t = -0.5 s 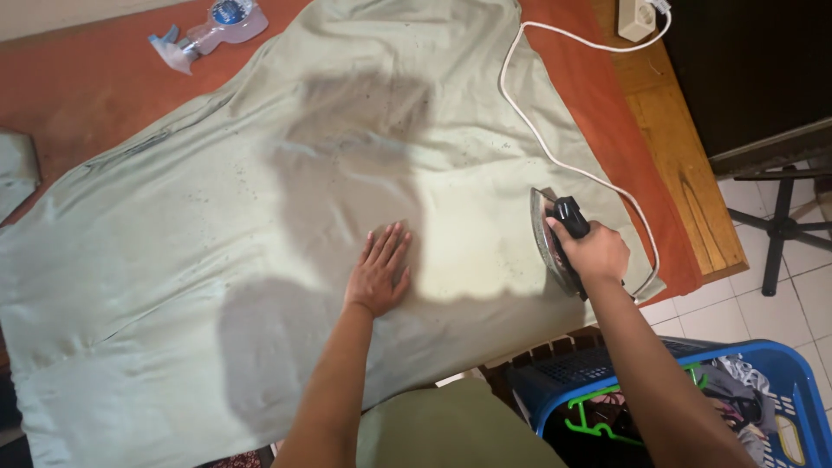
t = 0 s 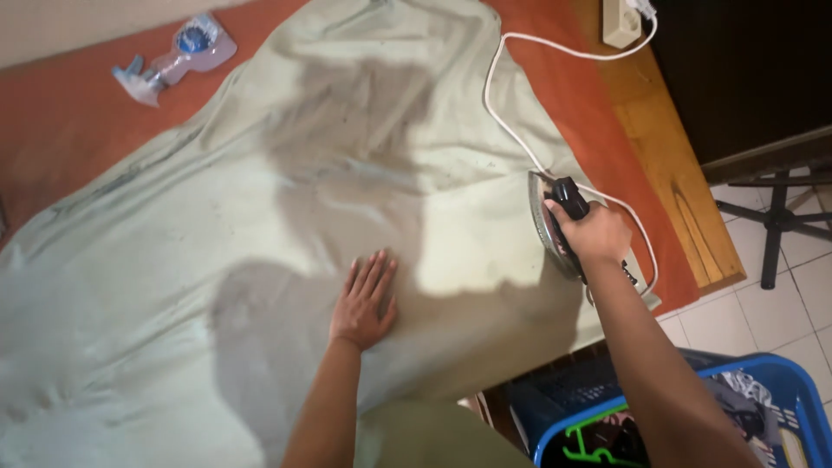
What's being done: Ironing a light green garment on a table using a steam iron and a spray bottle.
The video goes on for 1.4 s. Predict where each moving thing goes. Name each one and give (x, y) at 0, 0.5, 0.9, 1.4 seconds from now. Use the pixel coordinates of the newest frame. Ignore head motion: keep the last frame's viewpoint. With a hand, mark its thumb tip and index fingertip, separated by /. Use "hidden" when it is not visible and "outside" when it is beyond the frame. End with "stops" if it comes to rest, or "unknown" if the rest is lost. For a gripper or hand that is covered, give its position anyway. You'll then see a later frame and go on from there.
steam iron with black handle: (559, 224) (576, 200) (587, 205) (593, 218)
right hand: (547, 206)/(587, 223) (565, 178)/(600, 202) (577, 180)/(608, 206) (585, 190)/(615, 218)

